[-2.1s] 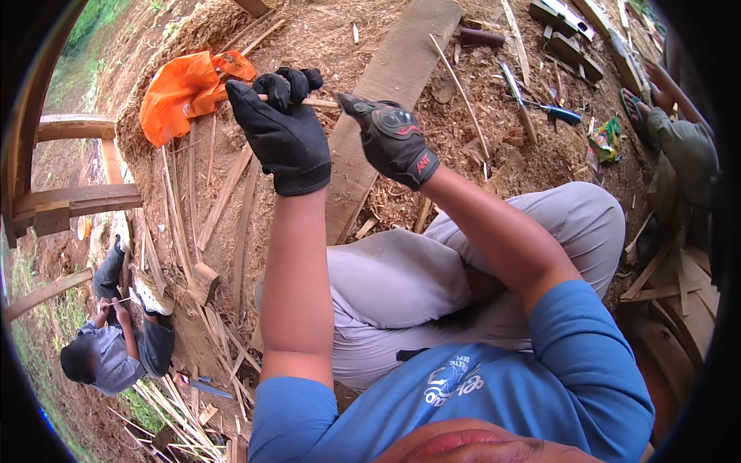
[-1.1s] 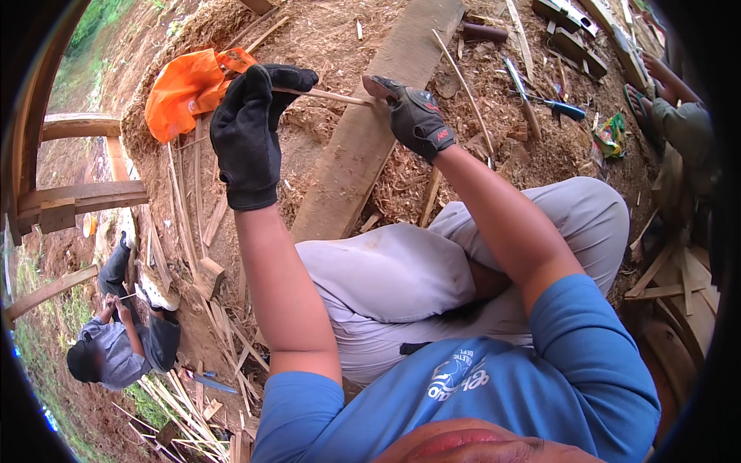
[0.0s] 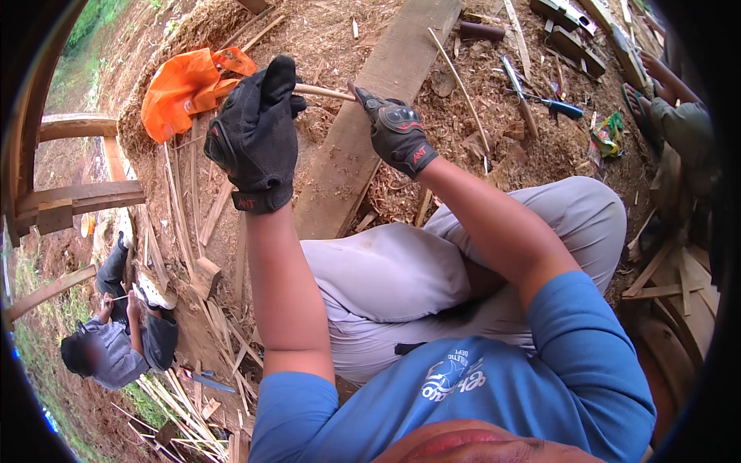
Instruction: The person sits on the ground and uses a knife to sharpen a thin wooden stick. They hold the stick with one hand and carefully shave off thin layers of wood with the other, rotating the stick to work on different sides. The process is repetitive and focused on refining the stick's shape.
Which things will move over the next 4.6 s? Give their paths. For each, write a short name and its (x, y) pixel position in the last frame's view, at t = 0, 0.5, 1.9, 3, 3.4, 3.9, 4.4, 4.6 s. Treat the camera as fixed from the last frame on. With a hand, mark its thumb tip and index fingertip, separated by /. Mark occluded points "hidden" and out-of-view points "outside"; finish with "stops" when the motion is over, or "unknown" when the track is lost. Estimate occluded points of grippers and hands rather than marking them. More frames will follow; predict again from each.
thin wooden stick: (301, 89) (293, 89) (296, 87) (295, 91) (310, 91) (300, 96) (292, 101) (283, 102)
small brown sanding block: (357, 93) (352, 94) (347, 92) (345, 98) (356, 100) (347, 99) (325, 95) (314, 97)
left hand: (283, 71)/(285, 72) (268, 62)/(276, 83) (257, 63)/(267, 82) (273, 60)/(285, 82) (236, 79)/(279, 101) (215, 90)/(256, 114) (213, 93)/(271, 106) (217, 90)/(274, 107)
right hand: (374, 119)/(346, 84) (370, 118)/(340, 86) (368, 113)/(346, 89) (369, 120)/(343, 85) (364, 121)/(339, 92) (358, 120)/(339, 98) (356, 119)/(331, 94) (352, 118)/(323, 93)

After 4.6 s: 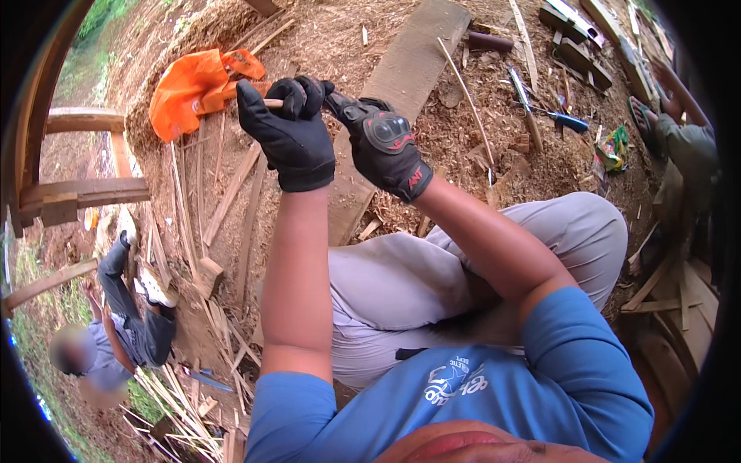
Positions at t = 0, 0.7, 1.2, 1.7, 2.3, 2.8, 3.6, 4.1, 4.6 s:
thin wooden stick: (299, 105) (311, 107) (316, 106) (310, 108) (314, 106) (312, 107) (305, 112) (303, 109) (247, 122)
small brown sanding block: (329, 101) (348, 107) (356, 106) (350, 107) (353, 105) (354, 107) (338, 108) (353, 108) (646, 90)
left hand: (233, 89)/(290, 110) (247, 80)/(302, 110) (250, 82)/(304, 112) (244, 83)/(298, 114) (245, 83)/(302, 111) (242, 84)/(299, 110) (238, 91)/(293, 122) (245, 87)/(299, 115) (155, 150)/(199, 148)
right hand: (365, 124)/(338, 97) (376, 130)/(347, 101) (384, 131)/(356, 100) (382, 132)/(349, 97) (386, 133)/(355, 99) (386, 136)/(357, 101) (372, 130)/(339, 102) (384, 133)/(353, 103) (647, 120)/(646, 101)

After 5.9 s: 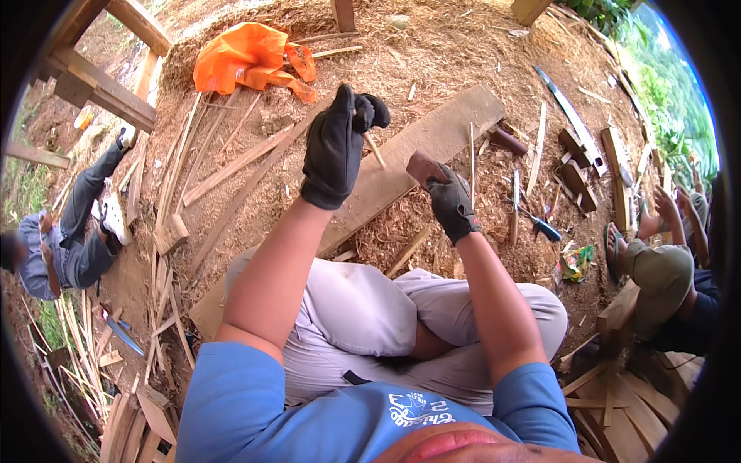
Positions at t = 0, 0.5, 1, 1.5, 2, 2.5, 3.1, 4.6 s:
thin wooden stick: (366, 137) (360, 155) (380, 144) (377, 146) stops
small brown sanding block: (424, 169) (425, 156) (413, 155) (388, 157) (383, 154) stops
left hand: (340, 89)/(368, 116) (370, 100)/(374, 108) (381, 93)/(390, 108) (379, 105)/(377, 116) (344, 102)/(374, 122) (341, 100)/(364, 141) (369, 109)/(382, 135) (369, 109)/(379, 133)
right hand: (434, 179)/(431, 166) (433, 174)/(424, 154) (420, 171)/(415, 148) (401, 178)/(388, 153) (393, 185)/(385, 151) stops

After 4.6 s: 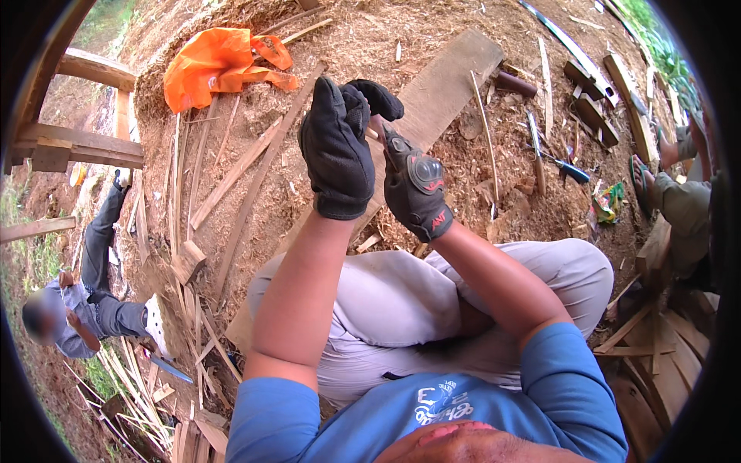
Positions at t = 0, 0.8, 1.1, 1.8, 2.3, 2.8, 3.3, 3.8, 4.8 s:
thin wooden stick: (364, 130) (360, 129) (362, 131) (365, 129) (367, 132) (362, 133) (277, 111) (284, 114) (343, 134)
small brown sanding block: (379, 127) (377, 127) (383, 130) (379, 129) (378, 131) (388, 135) (465, 80) (426, 94) (424, 101)
left hand: (344, 85)/(364, 109) (306, 81)/(353, 119) (309, 83)/(356, 121) (308, 80)/(353, 121) (307, 84)/(355, 124) (300, 90)/(351, 127) (160, 135)/(196, 117) (165, 123)/(207, 116) (310, 112)/(352, 108)
right hand: (401, 164)/(380, 124) (402, 163)/(379, 121) (404, 167)/(383, 123) (402, 167)/(387, 122) (406, 167)/(386, 122) (405, 171)/(385, 123) (470, 97)/(465, 78) (441, 106)/(433, 93) (436, 112)/(427, 97)

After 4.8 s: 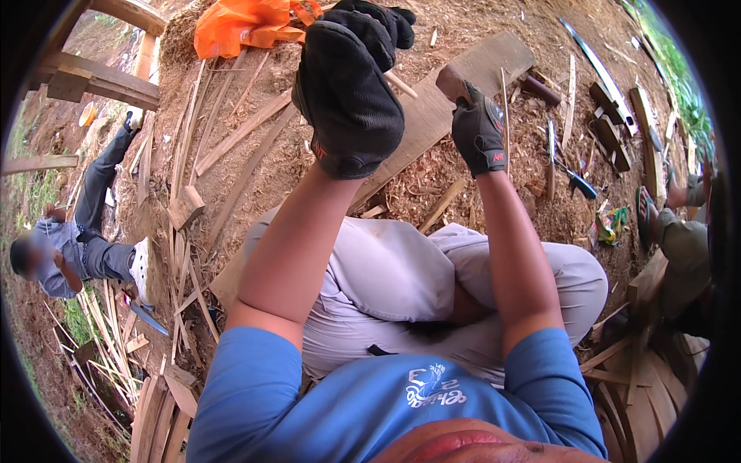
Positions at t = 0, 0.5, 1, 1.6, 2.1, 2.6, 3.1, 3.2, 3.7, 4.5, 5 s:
thin wooden stick: (387, 75) (376, 79) (381, 83) (378, 73) (365, 77) (384, 83) (391, 84) (392, 87) (393, 82) (382, 86) (386, 79)
small brown sanding block: (453, 84) (448, 85) (438, 90) (420, 105) (374, 87) (381, 89) (402, 102) (409, 104) (439, 90) (430, 95) (425, 99)
left hand: (366, 43)/(396, 59) (335, 12)/(364, 40) (358, 20)/(380, 43) (308, 12)/(348, 37) (313, 31)/(318, 68) (337, 37)/(343, 80) (337, 33)/(345, 73) (336, 34)/(345, 74) (324, 26)/(360, 53) (364, 28)/(365, 50) (331, 19)/(352, 64)
right hand: (462, 97)/(456, 82) (458, 99)/(452, 87) (451, 102)/(443, 90) (426, 108)/(423, 98) (404, 132)/(392, 91) (410, 140)/(397, 90) (420, 135)/(404, 93) (426, 128)/(413, 92) (452, 110)/(444, 86) (440, 106)/(433, 93) (430, 97)/(427, 97)

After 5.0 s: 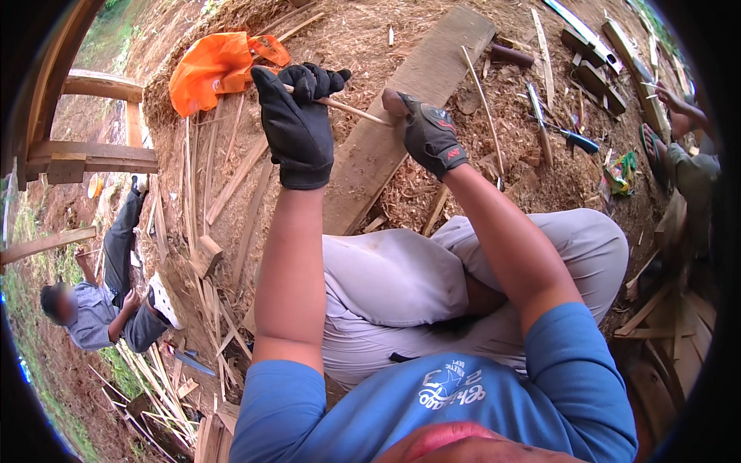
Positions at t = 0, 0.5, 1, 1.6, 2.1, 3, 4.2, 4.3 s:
small brown sanding block: (395, 102) (396, 103) (375, 110) (418, 84) (417, 79) (380, 108) (370, 104) (374, 103)
left hand: (264, 66)/(299, 99) (274, 59)/(308, 70) (267, 60)/(311, 96) (263, 73)/(305, 82) (300, 77)/(300, 73) (267, 64)/(305, 78) (277, 70)/(316, 104) (279, 69)/(319, 103)
right hand: (396, 100)/(398, 99) (399, 99)/(398, 97) (397, 146)/(370, 99) (427, 95)/(419, 83) (429, 93)/(423, 81) (393, 119)/(379, 105) (401, 132)/(371, 96) (401, 129)/(371, 95)

